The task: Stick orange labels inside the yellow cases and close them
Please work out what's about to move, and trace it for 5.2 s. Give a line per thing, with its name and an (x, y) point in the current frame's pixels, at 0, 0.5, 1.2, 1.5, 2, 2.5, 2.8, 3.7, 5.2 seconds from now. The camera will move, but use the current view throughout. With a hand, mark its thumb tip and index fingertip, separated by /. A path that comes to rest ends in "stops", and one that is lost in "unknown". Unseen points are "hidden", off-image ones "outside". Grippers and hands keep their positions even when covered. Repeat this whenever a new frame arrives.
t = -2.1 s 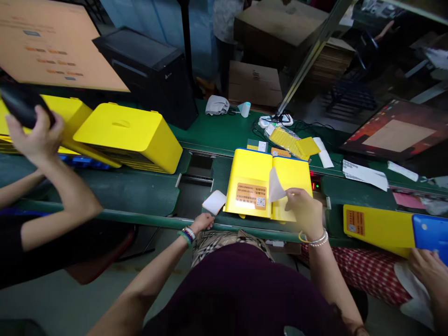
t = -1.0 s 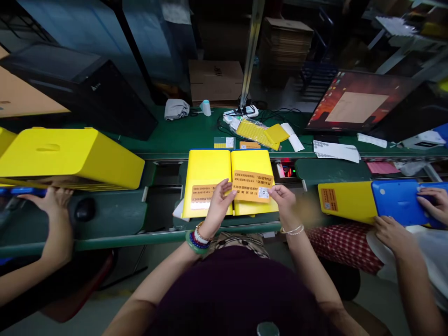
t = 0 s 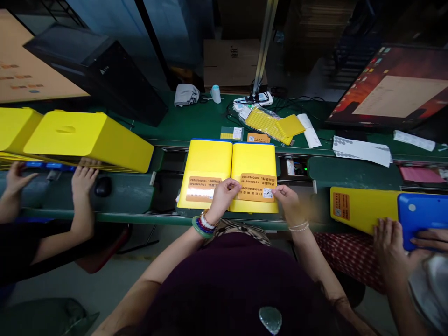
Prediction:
left hand: (242, 186)/(240, 188) (239, 188)/(238, 190) (239, 189)/(238, 192) (239, 189)/(238, 192) (239, 190)/(238, 193) (240, 190)/(237, 193) (231, 188)/(230, 187) (229, 202)/(234, 186) unknown
right hand: (272, 190)/(275, 193) (271, 191)/(274, 195) (271, 193)/(272, 197) (271, 193)/(272, 197) (271, 193)/(272, 197) (271, 193)/(272, 198) (267, 196)/(267, 191) (278, 186)/(278, 182) (280, 165)/(265, 169)

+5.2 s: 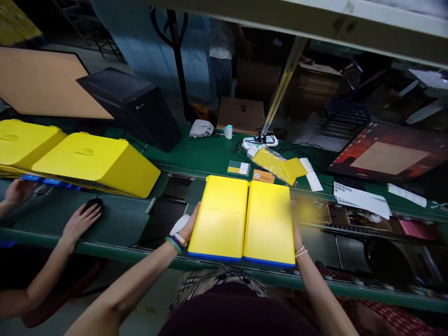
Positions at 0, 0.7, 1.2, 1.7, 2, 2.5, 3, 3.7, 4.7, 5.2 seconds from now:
orange label with QR code: hidden hidden (263, 176) (267, 165) (256, 198) (249, 225) (217, 236) (192, 231) (234, 197) (224, 205)
orange label with QR code: hidden hidden hidden (266, 169) (255, 204) (226, 244) (225, 248) stops
white label backing paper: hidden hidden hidden hidden hidden hidden hidden hidden (175, 222) (172, 233)
right hand: (293, 212)/(275, 211) (289, 196)/(288, 193) (267, 187)/(266, 178) (278, 169)/(276, 170) (276, 205)/(272, 205) (264, 241)/(259, 241) (232, 252)/(227, 246) (196, 245)/(191, 235) (244, 208)/(248, 208) (228, 221)/(230, 218)

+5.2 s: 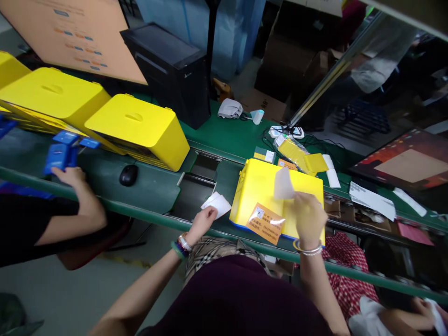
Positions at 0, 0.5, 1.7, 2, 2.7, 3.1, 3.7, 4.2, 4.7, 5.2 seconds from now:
orange label with QR code: (283, 185) (254, 199) (269, 175) stops
orange label with QR code: (266, 224) (266, 224) (266, 224) (266, 224) (266, 224) (266, 224) (266, 224) (262, 221) (273, 213) (265, 208)
left hand: (220, 212)/(218, 215) (244, 203)/(250, 196) (260, 170)/(256, 173) (255, 169)/(254, 172) (254, 170)/(254, 173) (254, 170)/(254, 173) (255, 171)/(252, 172) (278, 191)/(283, 177) (255, 199)/(255, 203) (259, 215)/(256, 218)
right hand: (294, 198)/(291, 197) (274, 201)/(274, 197) (286, 179)/(285, 182) (283, 179)/(281, 182) (283, 179)/(281, 182) (283, 179)/(280, 183) (284, 181)/(284, 184) (260, 230)/(262, 213) (280, 222)/(278, 208) (268, 221)/(265, 209)

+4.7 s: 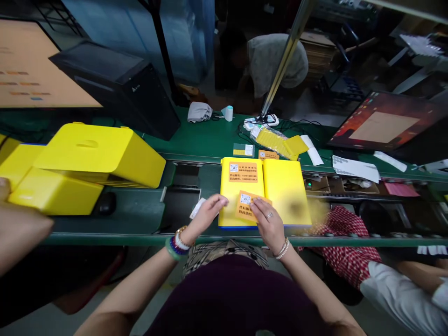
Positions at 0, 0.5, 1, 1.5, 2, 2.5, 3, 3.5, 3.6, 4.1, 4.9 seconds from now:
orange label with QR code: (253, 208) (239, 209) (222, 210) (211, 206) (259, 181) (252, 198) (270, 207) (283, 199) (283, 195) (299, 176) (291, 172)
white label backing paper: hidden hidden hidden (213, 204) (203, 212) (205, 208) stops
left hand: (227, 200)/(230, 204) (226, 218)/(227, 221) (229, 224)/(232, 227) (211, 216)/(214, 218) (197, 222)/(194, 228) (208, 219)/(214, 214) (264, 216)/(264, 207) (284, 207)/(277, 202) (282, 202)/(274, 196) (287, 178)/(283, 181) (277, 172)/(276, 175)
right hand: (259, 216)/(251, 204) (243, 220)/(236, 209) (235, 224)/(231, 223) (229, 211)/(226, 212) (271, 187)/(269, 191) (257, 211)/(252, 208) (294, 206)/(290, 201) (299, 200)/(296, 201) (302, 197)/(300, 200) (316, 181)/(314, 185) (305, 174)/(304, 178)

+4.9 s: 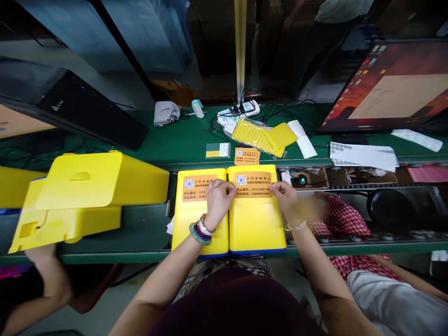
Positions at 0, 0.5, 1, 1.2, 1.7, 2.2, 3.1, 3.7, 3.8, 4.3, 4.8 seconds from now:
left hand: (233, 188)/(233, 191) (234, 188)/(234, 191) (235, 187)/(235, 191) (236, 187)/(235, 191) (235, 187)/(235, 191) (235, 187)/(235, 190) (236, 187)/(235, 191) (259, 198)/(255, 180) (274, 204)/(273, 181) (257, 194)/(242, 174) (237, 252)/(243, 240)
right hand: (270, 187)/(271, 190) (270, 186)/(271, 189) (270, 186)/(271, 189) (270, 185)/(271, 189) (271, 185)/(272, 188) (270, 185)/(273, 187) (272, 185)/(272, 189) (280, 189)/(280, 191) (283, 193)/(281, 195) (280, 190)/(277, 189) (235, 213)/(228, 197)

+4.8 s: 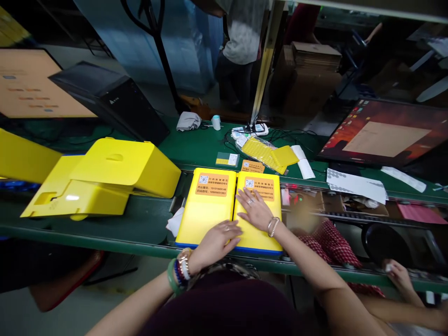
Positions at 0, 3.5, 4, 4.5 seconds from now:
yellow case with blue base: (208, 206) (219, 184) (220, 211) (226, 209)
orange label with QR code: (211, 185) (194, 211) hidden hidden
left hand: (240, 241)/(246, 234) (190, 189)/(207, 164) (184, 250)/(208, 247) (180, 219)/(181, 210)
right hand: (240, 210)/(236, 195) (227, 225)/(233, 210) (208, 249)/(209, 249) (197, 247)/(200, 246)

